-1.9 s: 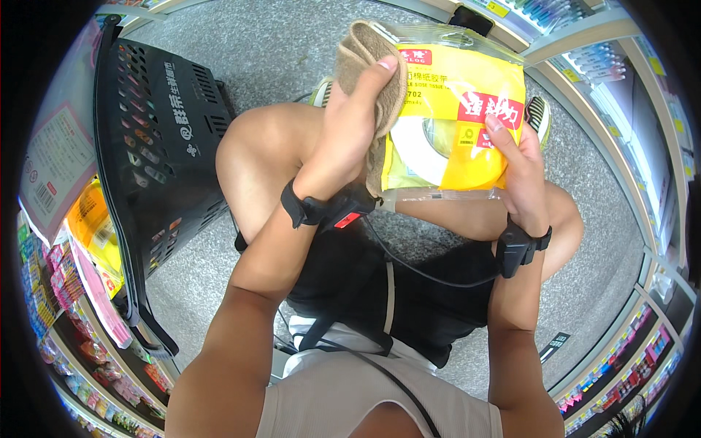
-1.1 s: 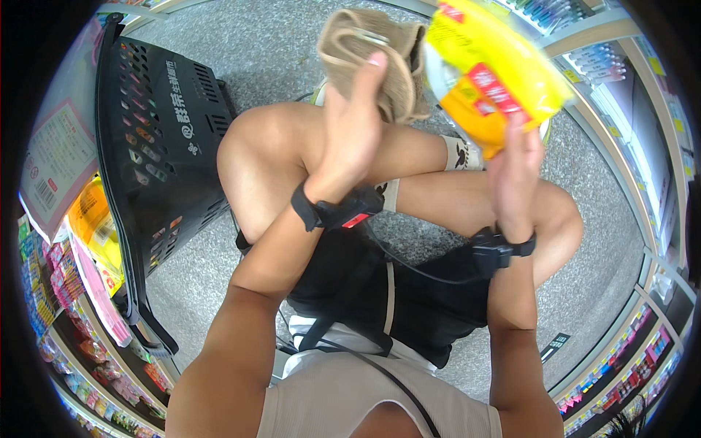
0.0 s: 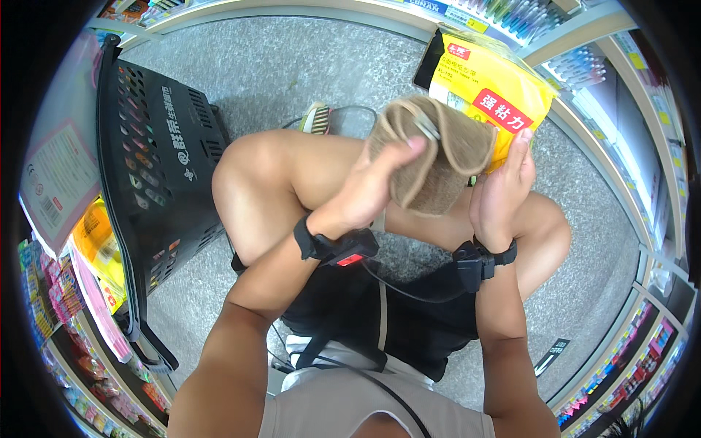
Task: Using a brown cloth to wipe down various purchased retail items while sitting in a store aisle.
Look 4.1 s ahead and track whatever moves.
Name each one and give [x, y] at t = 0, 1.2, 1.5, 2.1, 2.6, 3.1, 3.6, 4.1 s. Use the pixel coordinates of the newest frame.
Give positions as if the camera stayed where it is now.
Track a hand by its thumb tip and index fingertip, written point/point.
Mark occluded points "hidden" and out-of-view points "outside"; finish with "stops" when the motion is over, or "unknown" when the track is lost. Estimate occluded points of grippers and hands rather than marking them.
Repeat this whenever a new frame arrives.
brown cloth: [433, 151] [416, 157] [425, 138] [426, 128] [413, 139] [392, 119] [361, 111] [411, 135]
yellow packet of tape: [487, 101] [484, 94] [481, 88] [476, 76] [442, 87] [497, 96] [425, 106] [464, 87]
left hand: [412, 131]/[426, 118] [330, 122]/[386, 103] [316, 92]/[374, 78] [350, 90]/[385, 73] [455, 188]/[435, 118] [384, 123]/[383, 97] [397, 134]/[393, 98] [408, 149]/[405, 108]
right hand: [530, 134]/[504, 116] [527, 123]/[499, 110] [484, 141]/[457, 126] [492, 134]/[492, 115] [454, 129]/[465, 102] [530, 129]/[519, 111] [412, 156]/[439, 108] [470, 122]/[464, 106]

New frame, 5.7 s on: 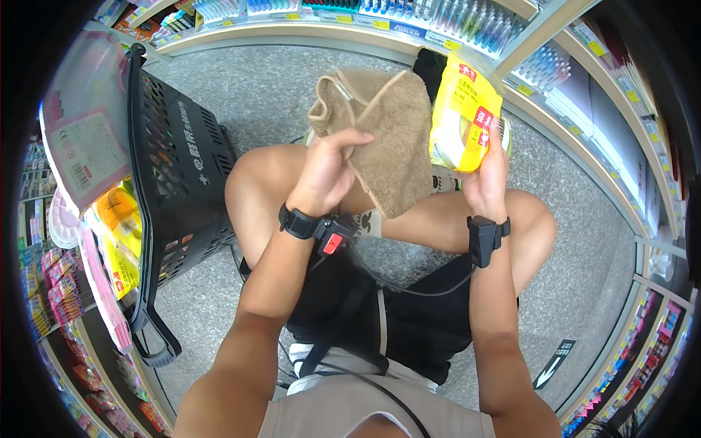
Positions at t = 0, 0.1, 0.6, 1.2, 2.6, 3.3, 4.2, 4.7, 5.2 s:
brown cloth: [378, 134] [363, 127] [389, 140] [392, 144] [398, 150] [390, 146] [388, 145] [372, 136] [390, 148]
yellow packet of tape: [466, 114] [479, 111] [455, 138] [451, 145] [456, 137] [455, 136] [464, 135] [429, 150] [459, 135]
left hand: [358, 130]/[368, 113] [351, 126]/[360, 107] [391, 152]/[385, 113] [390, 153]/[396, 126] [394, 164]/[389, 114] [386, 160]/[382, 113] [381, 158]/[372, 105] [376, 146]/[374, 114] [386, 166]/[384, 116]
right hand: [496, 121]/[476, 112] [500, 119]/[477, 107] [454, 156]/[443, 145] [490, 126]/[439, 116] [451, 128]/[456, 105] [444, 129]/[461, 104] [463, 133]/[461, 108] [433, 182]/[430, 120] [449, 133]/[471, 106]

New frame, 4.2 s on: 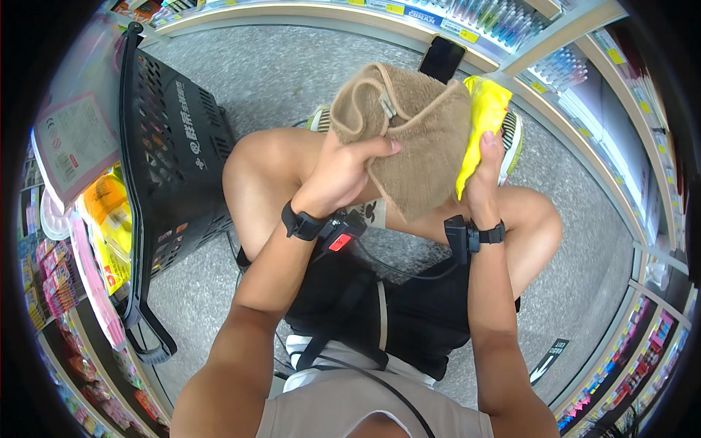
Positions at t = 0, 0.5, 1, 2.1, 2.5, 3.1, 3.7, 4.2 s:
brown cloth: [403, 134] [386, 123] [405, 137] [401, 138] [390, 127] [402, 134] [394, 130] [396, 131]
yellow packet of tape: [482, 129] [447, 143] [476, 130] [477, 130] [456, 141] [467, 129] [452, 139] [446, 135]
left hand: [395, 148]/[388, 90] [390, 134]/[389, 100] [401, 157]/[400, 103] [394, 152]/[401, 105] [396, 139]/[389, 94] [404, 154]/[396, 99] [400, 142]/[393, 93] [404, 145]/[400, 98]
right hand: [483, 128]/[479, 101] [452, 178]/[447, 111] [468, 127]/[489, 101] [462, 128]/[496, 103] [458, 164]/[462, 105] [450, 134]/[488, 101] [443, 161]/[463, 103] [434, 150]/[463, 100]

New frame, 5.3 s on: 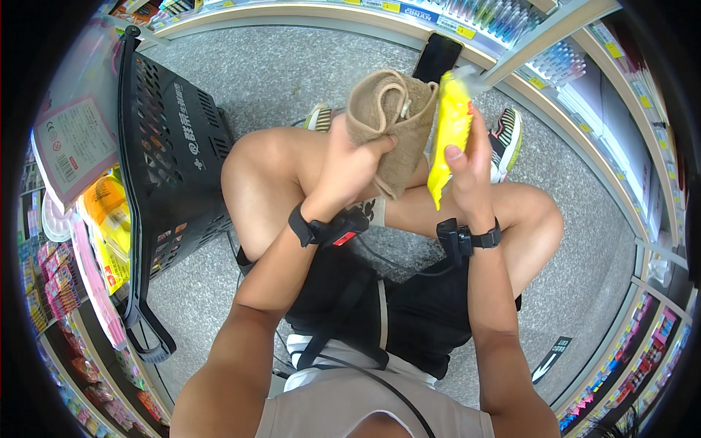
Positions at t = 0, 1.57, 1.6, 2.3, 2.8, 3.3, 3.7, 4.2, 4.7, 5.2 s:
brown cloth: [394, 126] [408, 150] [409, 149] [414, 153] [409, 158] [406, 157] [407, 157] [408, 157] [408, 157] [396, 157]
yellow packet of tape: [451, 134] [480, 128] [479, 128] [478, 130] [480, 129] [475, 131] [474, 130] [471, 131] [466, 135] [439, 146]
left hand: [397, 141]/[393, 98] [403, 163]/[407, 107] [403, 163]/[406, 107] [402, 167]/[410, 127] [403, 175]/[413, 119] [398, 167]/[408, 109] [398, 166]/[408, 108] [401, 166]/[409, 108] [407, 163]/[413, 112] [403, 156]/[416, 121]
right hand: [442, 141]/[464, 97] [484, 131]/[480, 98] [484, 130]/[480, 97] [486, 133]/[481, 97] [494, 134]/[480, 100] [482, 136]/[479, 97] [477, 137]/[479, 95] [473, 143]/[476, 96] [468, 155]/[474, 100] [419, 204]/[466, 105]

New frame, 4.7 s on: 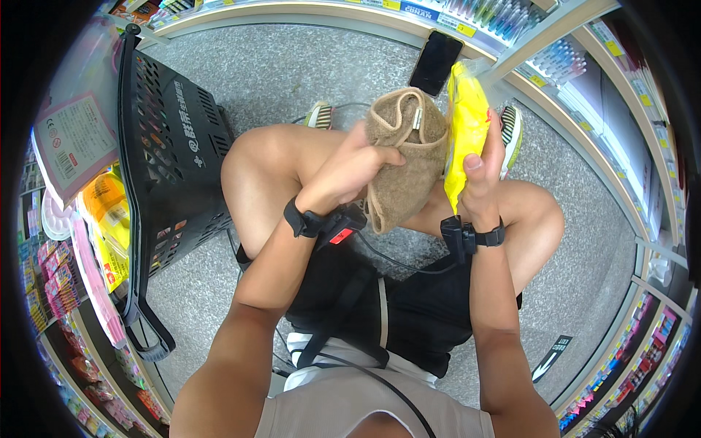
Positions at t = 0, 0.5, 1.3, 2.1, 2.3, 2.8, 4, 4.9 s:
brown cloth: [407, 153] [396, 153] [374, 146] [359, 120] [384, 133] [387, 138] [387, 199] [418, 249]
yellow packet of tape: [466, 131] [439, 142] [414, 143] [438, 133] [448, 140] [438, 140] [479, 207] [461, 238]
left hand: [407, 160]/[413, 109] [402, 152]/[416, 118] [397, 137]/[406, 101] [339, 116]/[355, 84] [375, 131]/[377, 87] [386, 134]/[398, 89] [360, 200]/[381, 168] [419, 257]/[431, 238]
right hand: [468, 151]/[473, 96] [419, 200]/[466, 102] [393, 205]/[434, 110] [412, 186]/[462, 98] [424, 194]/[471, 103] [410, 178]/[460, 100] [513, 222]/[483, 190] [509, 241]/[468, 212]

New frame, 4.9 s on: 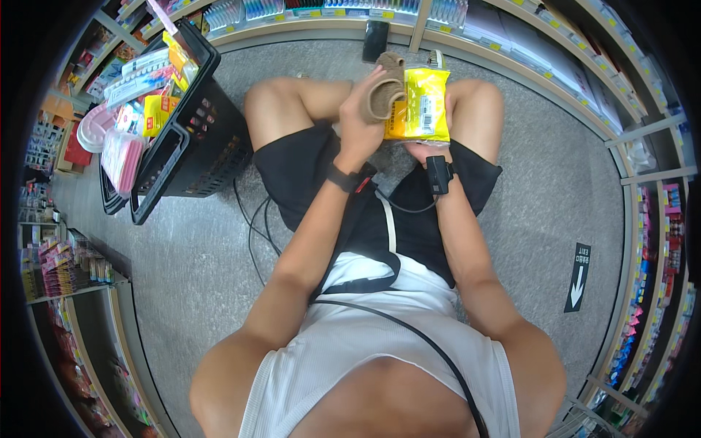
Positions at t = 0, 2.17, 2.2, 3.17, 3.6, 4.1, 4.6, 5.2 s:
brown cloth: [383, 90] [363, 122] [360, 123] [347, 113] [381, 120] [378, 107] [358, 118] [389, 131]
yellow packet of tape: [419, 105] [398, 104] [396, 105] [404, 111] [414, 119] [410, 121] [421, 110] [421, 110]
left hand: [388, 102]/[386, 72] [369, 124]/[366, 100] [368, 123]/[364, 100] [347, 117]/[348, 99] [373, 130]/[382, 106] [372, 119]/[377, 91] [359, 118]/[361, 109] [386, 139]/[398, 118]
right hand: [452, 93]/[414, 83] [408, 102]/[402, 94] [404, 104]/[400, 95] [424, 101]/[423, 95] [425, 102]/[413, 99] [420, 102]/[410, 99] [437, 99]/[429, 95] [439, 99]/[427, 96]

